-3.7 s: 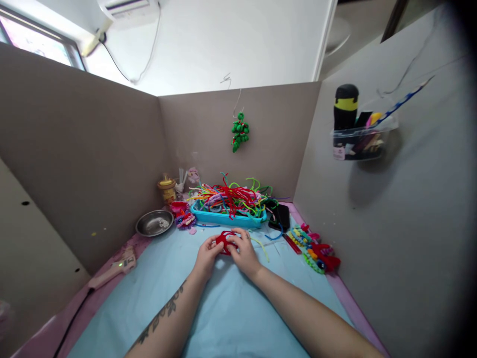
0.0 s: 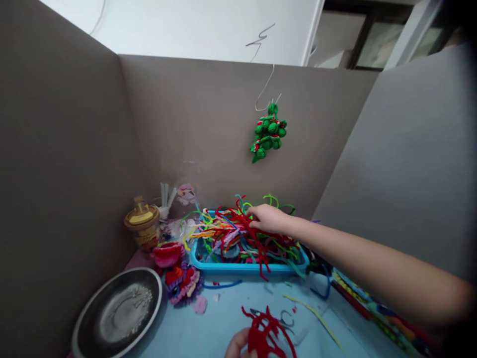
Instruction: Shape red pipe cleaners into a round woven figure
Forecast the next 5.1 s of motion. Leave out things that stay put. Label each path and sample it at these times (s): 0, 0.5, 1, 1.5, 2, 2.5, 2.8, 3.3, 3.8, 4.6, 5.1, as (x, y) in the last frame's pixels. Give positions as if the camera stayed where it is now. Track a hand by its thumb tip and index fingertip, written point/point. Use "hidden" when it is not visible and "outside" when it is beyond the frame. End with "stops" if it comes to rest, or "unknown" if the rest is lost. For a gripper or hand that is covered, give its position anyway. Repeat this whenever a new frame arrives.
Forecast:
round red woven pipe cleaner figure: hidden hidden (237, 314) (273, 351) (303, 340) (285, 322) (284, 321) (294, 328) (298, 331) (311, 354) outside
long red pipe cleaner: (244, 215) (244, 176) (272, 223) (342, 347) (354, 335) (363, 357) (370, 350) outside outside outside outside
right hand: (251, 223)/(247, 218) (262, 167)/(256, 166) (301, 234)/(293, 233) (375, 351)/(364, 350) (381, 352)/(365, 343) (381, 344)/(366, 329) (311, 343)/(297, 323) (315, 349)/(304, 343) outside (333, 357)/outside outside

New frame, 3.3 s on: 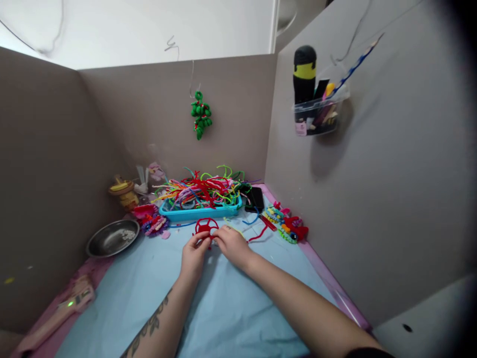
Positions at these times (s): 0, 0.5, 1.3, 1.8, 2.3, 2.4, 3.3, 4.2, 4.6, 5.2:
round red woven pipe cleaner figure: (206, 230) (208, 231) (214, 240) (215, 241) stops
right hand: (216, 237)/(212, 237) (221, 243)/(218, 246) (224, 239)/(221, 242) stops

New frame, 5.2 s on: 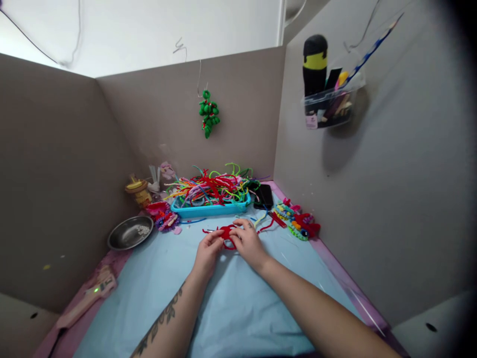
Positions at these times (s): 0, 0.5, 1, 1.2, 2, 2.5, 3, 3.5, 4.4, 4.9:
round red woven pipe cleaner figure: (228, 236) (228, 236) (223, 229) (222, 229) (222, 228) (223, 229) (223, 229) (225, 231) stops
long red pipe cleaner: (264, 229) (264, 227) (260, 224) (260, 224) (251, 219) (252, 217) (257, 207) (256, 208) (251, 207) (251, 205)

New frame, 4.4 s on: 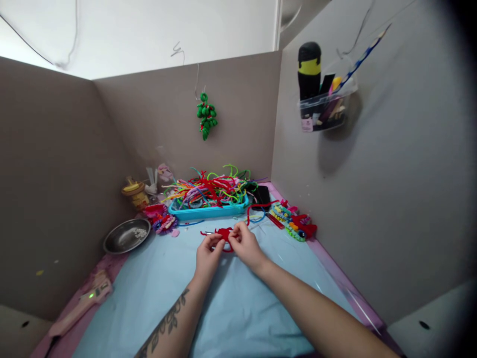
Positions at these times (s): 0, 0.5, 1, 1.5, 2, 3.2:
right hand: (231, 237)/(234, 234) (232, 236)/(227, 234) (233, 235)/(230, 235) (235, 231)/(234, 234) (230, 237)/(229, 241) (227, 239)/(226, 244)

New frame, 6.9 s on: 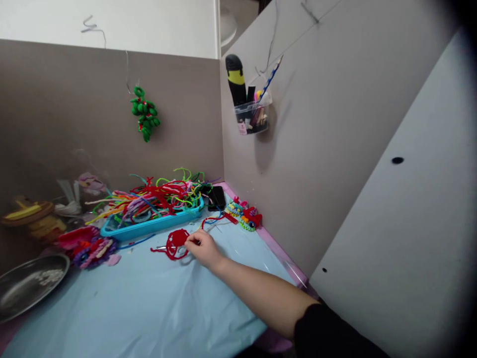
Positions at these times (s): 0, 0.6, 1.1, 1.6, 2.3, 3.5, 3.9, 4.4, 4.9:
round red woven pipe cleaner figure: (177, 243) (176, 242) (179, 241) (177, 245) (165, 248) (159, 249) (159, 250) (158, 249) (150, 247)
long red pipe cleaner: (206, 220) (206, 219) (207, 219) (204, 222) (196, 233) (195, 226) (197, 225) (196, 225) (192, 218)
right hand: (187, 243)/(185, 246) (187, 243)/(186, 246) (188, 242)/(187, 247) (186, 246)/(184, 251) (200, 239)/(191, 233) (221, 206)/(218, 211) (226, 205)/(221, 209) (219, 209)/(218, 211) (205, 225)/(208, 225)

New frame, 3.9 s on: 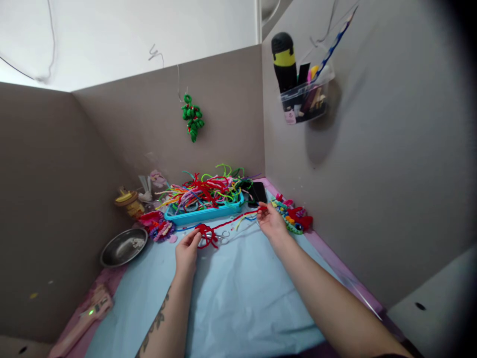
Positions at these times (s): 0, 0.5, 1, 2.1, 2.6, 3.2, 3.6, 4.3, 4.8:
round red woven pipe cleaner figure: (206, 235) (205, 234) (199, 231) (216, 233) (218, 231) (219, 234) (219, 233) (214, 232) (219, 232)
long red pipe cleaner: (238, 218) (237, 218) (234, 211) (237, 215) (238, 213) (238, 216) (238, 215) (226, 221) (233, 224)
left hand: (201, 233)/(199, 228) (200, 233)/(198, 228) (197, 234)/(196, 228) (215, 241)/(215, 233) (216, 242)/(218, 233) (218, 245)/(220, 235) (219, 245)/(221, 235) (218, 242)/(217, 234) (217, 244)/(216, 234)
right hand: (268, 201)/(262, 204) (260, 204)/(259, 206) (246, 219)/(249, 219) (225, 234)/(226, 238) (219, 243)/(220, 247) (223, 245)/(220, 247) (223, 245)/(221, 247) (223, 244)/(226, 243) (216, 260)/(220, 256)

